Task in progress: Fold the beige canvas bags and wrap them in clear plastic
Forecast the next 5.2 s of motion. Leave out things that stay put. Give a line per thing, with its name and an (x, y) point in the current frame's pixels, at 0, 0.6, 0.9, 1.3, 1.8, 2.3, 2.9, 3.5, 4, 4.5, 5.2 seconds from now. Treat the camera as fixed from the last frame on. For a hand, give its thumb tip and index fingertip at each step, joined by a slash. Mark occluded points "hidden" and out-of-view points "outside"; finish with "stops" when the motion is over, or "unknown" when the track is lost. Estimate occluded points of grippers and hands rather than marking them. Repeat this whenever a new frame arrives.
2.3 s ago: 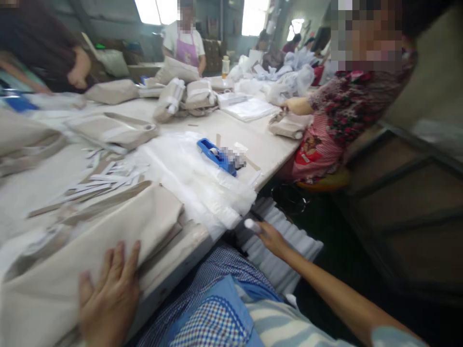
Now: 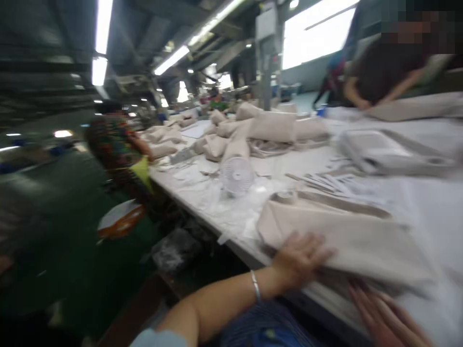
beige canvas bag: (344, 241) (315, 221) (313, 220) (313, 216) (314, 216) (312, 222) (306, 228) stops
white foam roll: hidden (387, 251) (386, 246) (381, 238) (376, 237) (379, 258) hidden hidden hidden hidden hidden
clear plastic strip: hidden hidden hidden outside (351, 335) (348, 310) (350, 338) (350, 338) (350, 338) (351, 206) (379, 210)
left hand: (321, 272)/(332, 252) (306, 240)/(327, 227) (305, 239)/(324, 224) (305, 234)/(321, 219) (304, 234)/(321, 219) (302, 242)/(324, 232) (305, 258)/(331, 252) (320, 266)/(353, 269) (320, 266)/(351, 268) (328, 274)/(351, 270) (320, 268)/(352, 271)

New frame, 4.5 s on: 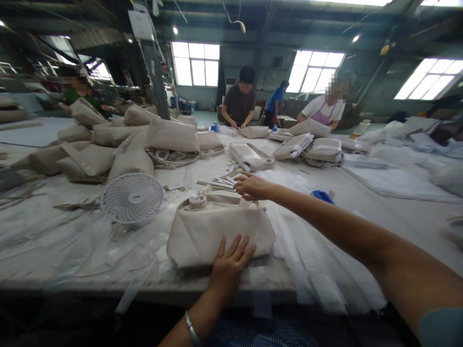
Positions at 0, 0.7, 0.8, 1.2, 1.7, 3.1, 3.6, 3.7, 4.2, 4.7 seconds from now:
clear plastic strip: (245, 200) (259, 199) (255, 207) (251, 228) (251, 237) (248, 231) (251, 233) stops
left hand: (244, 260)/(255, 246) (239, 259)/(256, 247) (238, 258)/(255, 247) (238, 256)/(249, 241) (242, 253)/(254, 241) (246, 252)/(255, 241) (245, 253)/(251, 246) (244, 252)/(251, 245) stops
right hand: (244, 197)/(241, 197) (259, 188)/(260, 188) (260, 207)/(261, 208) (264, 258)/(255, 256) (270, 283)/(265, 282) (271, 299)/(260, 295) (252, 229)/(250, 231) (249, 229)/(249, 230) (279, 224)/(278, 219) (341, 213)/(342, 218)

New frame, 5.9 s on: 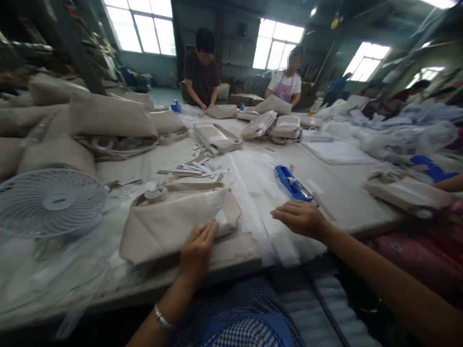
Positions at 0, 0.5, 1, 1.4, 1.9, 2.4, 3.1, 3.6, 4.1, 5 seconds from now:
beige canvas bag: (179, 224) (180, 221) (182, 221) (183, 220) (183, 202) (193, 201) (191, 193) (197, 196) (202, 210) (200, 217)
clear plastic strip: (219, 214) (217, 217) (216, 212) (213, 210) (206, 184) (219, 181) (214, 172) (220, 178) (225, 193) (227, 206)
clear plastic strip: hidden hidden hidden hidden hidden (250, 219) (225, 261) (197, 257) hidden hidden
piece of clear tape: (273, 214) (213, 214) (215, 214) hidden hidden hidden hidden hidden hidden hidden
left hand: (206, 237)/(216, 222) (207, 237)/(216, 223) (207, 237)/(217, 223) (190, 245)/(195, 226) (165, 245)/(160, 224) (176, 231)/(178, 214) (171, 226)/(166, 210) (178, 232)/(178, 218) (176, 245)/(186, 232) (179, 251)/(190, 239)
right hand: (278, 216)/(271, 216) (214, 214)/(216, 209) (214, 179)/(221, 180) (206, 245)/(205, 258) (202, 230)/(195, 226) (255, 212)/(251, 214) (205, 250)/(208, 222) (186, 240)/(179, 228) (200, 215)/(194, 212) (179, 180)/(179, 182)

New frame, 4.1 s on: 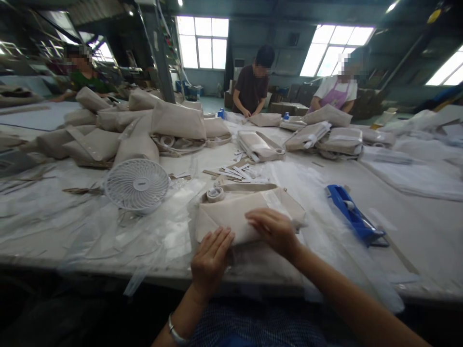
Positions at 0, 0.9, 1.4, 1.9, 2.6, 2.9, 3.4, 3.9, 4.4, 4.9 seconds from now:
beige canvas bag: (250, 217) (247, 224) (247, 226) (250, 230) (255, 230) (255, 231) (255, 230) (254, 232) (246, 229) (256, 227)
clear plastic strip: (276, 205) (277, 219) (281, 224) (282, 227) (284, 227) (285, 228) (288, 231) (285, 231) (289, 239) (283, 222)
clear plastic strip: hidden hidden (235, 278) (235, 278) (223, 187) (245, 185) (257, 191) (221, 194) (209, 206) (230, 234)
left hand: (222, 245)/(234, 235) (224, 252)/(235, 243) (223, 253)/(235, 244) (224, 257)/(235, 248) (227, 259)/(238, 249) (224, 258)/(238, 250) (224, 258)/(239, 250) (226, 259)/(238, 250) (231, 258)/(242, 247) (225, 259)/(228, 246)
right hand: (251, 223)/(245, 218) (227, 183)/(225, 184) unknown

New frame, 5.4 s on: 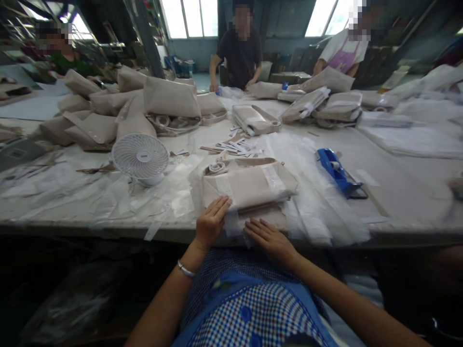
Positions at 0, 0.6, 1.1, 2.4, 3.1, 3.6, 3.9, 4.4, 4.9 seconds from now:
piece of clear tape: hidden hidden hidden hidden hidden hidden hidden (360, 180) (362, 192)
left hand: (218, 214)/(232, 200) (220, 213)/(233, 201) (229, 218)/(231, 202) (223, 213)/(230, 205) stops
right hand: (257, 241)/(246, 231) (246, 237)/(241, 232) (233, 209)/(227, 204) (239, 235)/(230, 234) (224, 188)/(225, 185) (351, 172)/(349, 174) (343, 167)/(343, 171) (375, 191)/(371, 193) (362, 193)/(363, 194)

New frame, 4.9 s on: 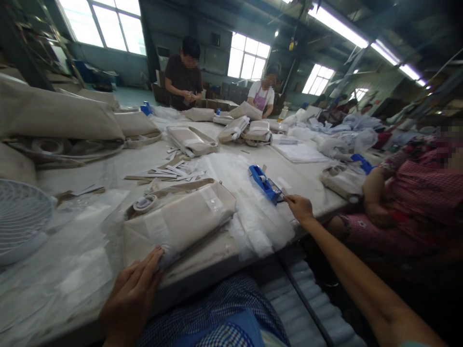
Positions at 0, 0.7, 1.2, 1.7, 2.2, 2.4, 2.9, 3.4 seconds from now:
beige canvas bag: (179, 224) (178, 224) (178, 224) (179, 223) (180, 224) (180, 224) (186, 217) (186, 212)
clear plastic strip: (213, 203) (212, 203) (207, 205) (208, 216) (210, 216) (210, 215) (210, 203) (219, 195)
clear plastic strip: (160, 237) (159, 237) (156, 239) (155, 243) (156, 241) (154, 238) (157, 237) (172, 236)
piece of clear tape: (282, 198) (304, 199) (209, 228) (157, 241) (160, 234) (156, 234) hidden hidden
left hand: (157, 266)/(160, 248) (155, 268)/(159, 250) (153, 268)/(161, 250) (152, 268)/(159, 253) (157, 265)/(165, 253) (155, 267)/(163, 248) (148, 279)/(161, 256) (158, 258)/(135, 240)
right hand: (282, 199)/(283, 198) (310, 204)/(301, 201) (215, 229)/(212, 230) (159, 235)/(162, 228) (154, 229)/(156, 215) (156, 200)/(159, 195) (187, 246)/(182, 257) (190, 234)/(182, 236)

